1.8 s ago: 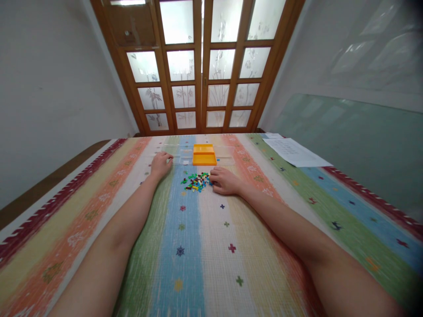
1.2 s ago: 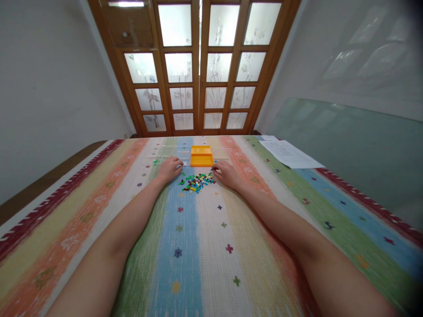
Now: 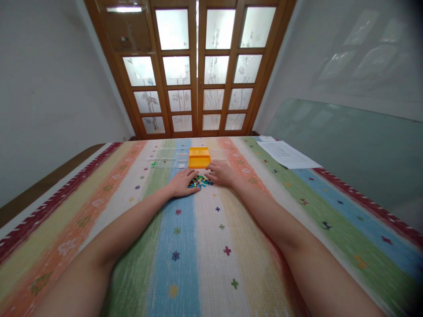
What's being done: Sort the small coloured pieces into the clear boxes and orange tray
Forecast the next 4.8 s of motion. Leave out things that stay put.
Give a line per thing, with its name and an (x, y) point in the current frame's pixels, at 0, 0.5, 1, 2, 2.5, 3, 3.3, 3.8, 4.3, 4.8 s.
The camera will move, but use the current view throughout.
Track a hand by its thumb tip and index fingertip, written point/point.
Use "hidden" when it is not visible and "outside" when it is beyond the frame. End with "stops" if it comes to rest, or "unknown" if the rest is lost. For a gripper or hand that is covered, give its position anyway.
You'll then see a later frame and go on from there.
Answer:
pile of small coloured pieces: (199, 182) (195, 182) (195, 180) (189, 179) (193, 180) (178, 181) stops
left hand: (200, 190)/(200, 174) (188, 182)/(192, 175) (196, 199)/(205, 187) (197, 201)/(204, 186) (190, 189)/(195, 184) (187, 181)/(191, 181) (186, 179)/(188, 179) (183, 176)/(185, 178) (176, 173)/(178, 174) (171, 174)/(174, 175)
right hand: (206, 175)/(206, 172) (200, 177)/(202, 177) (205, 172)/(206, 174) (205, 175)/(203, 175) (200, 179)/(199, 179) (202, 173)/(202, 174) (210, 165)/(209, 165) (211, 165)/(209, 164) (193, 178)/(191, 178) (186, 181)/(183, 183)

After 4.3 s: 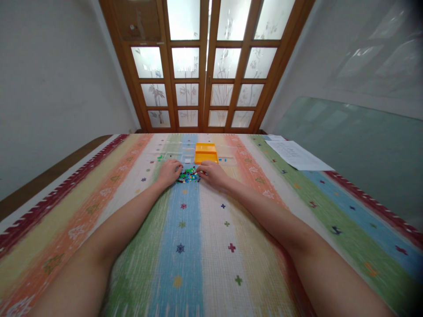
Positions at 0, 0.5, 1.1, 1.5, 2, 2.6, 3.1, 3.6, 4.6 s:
small yellow piece: hidden hidden (174, 177) (176, 173) (178, 169) (180, 167) (186, 159) (192, 155) hidden
left hand: (181, 168)/(183, 169) (176, 168)/(179, 169) (174, 180)/(171, 179) (176, 175)/(174, 175) (178, 170)/(176, 171) (179, 169)/(178, 169) (176, 169)/(178, 168) (174, 173)/(177, 172) (172, 172)/(174, 171)
right hand: (199, 173)/(196, 173) (191, 176)/(189, 177) (191, 165)/(189, 165) (192, 155)/(190, 156) (188, 161)/(186, 163) (183, 168)/(181, 167) (189, 162)/(186, 162) (195, 157)/(191, 156) (193, 159)/(190, 159)

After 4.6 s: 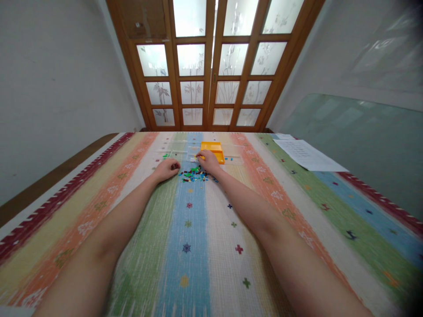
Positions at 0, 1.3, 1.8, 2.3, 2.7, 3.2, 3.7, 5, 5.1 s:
small brown piece: hidden hidden hidden (185, 172) (177, 161) (176, 158) (174, 157) hidden hidden
left hand: (178, 170)/(179, 170) (172, 159)/(172, 158) (181, 174)/(183, 174) (185, 174)/(187, 173) (177, 164)/(176, 163) (175, 161)/(175, 159) (174, 159)/(174, 157) (175, 165)/(175, 164) (175, 163)/(175, 161)

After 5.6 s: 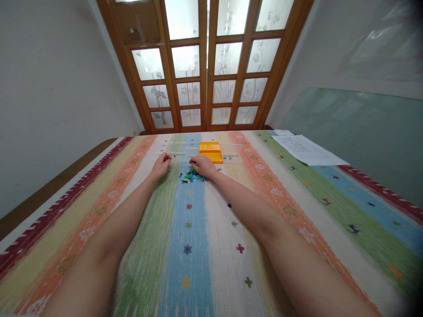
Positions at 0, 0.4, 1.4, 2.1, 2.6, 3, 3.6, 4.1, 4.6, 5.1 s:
small brown piece: hidden hidden hidden hidden (183, 172) (182, 169) (180, 164) (173, 159) stops
small yellow piece: hidden hidden hidden hidden hidden hidden hidden (180, 180) (179, 180) (195, 158)
left hand: (171, 162)/(171, 160) (171, 161)/(173, 158) (175, 163)/(176, 162) (181, 177)/(180, 176) (184, 176)/(183, 175) (182, 173)/(184, 171) (181, 167)/(180, 166) (173, 160)/(172, 159) (175, 167)/(176, 166) (175, 166)/(174, 164)
right hand: (192, 164)/(189, 164) (192, 164)/(189, 164) (192, 164)/(189, 164) (192, 164)/(189, 165) (191, 165)/(189, 165) (190, 167)/(188, 167) (190, 167)/(189, 167) (180, 181)/(181, 181) (181, 182)/(180, 183) (196, 159)/(194, 158)

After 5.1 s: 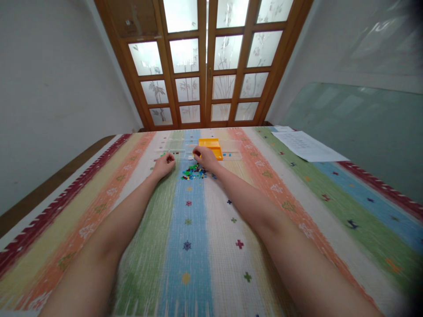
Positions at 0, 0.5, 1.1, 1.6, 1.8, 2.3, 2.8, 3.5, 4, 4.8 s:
left hand: (174, 163)/(174, 161) (173, 156)/(173, 155) (175, 158)/(177, 155) (182, 167)/(185, 165) (183, 167)/(186, 167) (185, 170)/(186, 170) stops
right hand: (195, 155)/(193, 155) (199, 153)/(196, 153) (197, 156)/(192, 155) (196, 163)/(194, 165) (200, 177)/(199, 178) (201, 183)/(200, 185) (199, 154)/(195, 154) (217, 164)/(214, 166) (216, 169)/(215, 171) (214, 171)/(212, 173)

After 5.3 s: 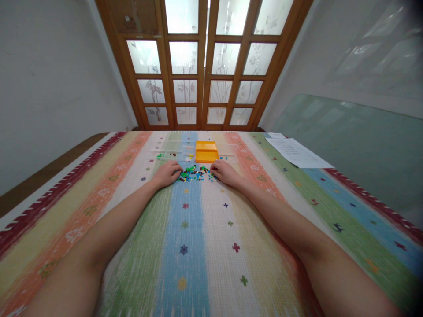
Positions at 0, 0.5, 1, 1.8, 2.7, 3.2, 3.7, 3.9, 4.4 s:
small orange piece: (211, 170) (214, 159) (210, 150) hidden hidden hidden hidden hidden hidden
small yellow piece: hidden hidden hidden (185, 178) (184, 179) (194, 154) (191, 157) stops
right hand: (213, 171)/(212, 173) (214, 159)/(214, 159) (212, 152)/(211, 152) (188, 179)/(184, 179) (185, 182)/(184, 183) (194, 154)/(193, 155) (194, 155)/(193, 156) (197, 160)/(195, 161) (212, 174)/(210, 175)

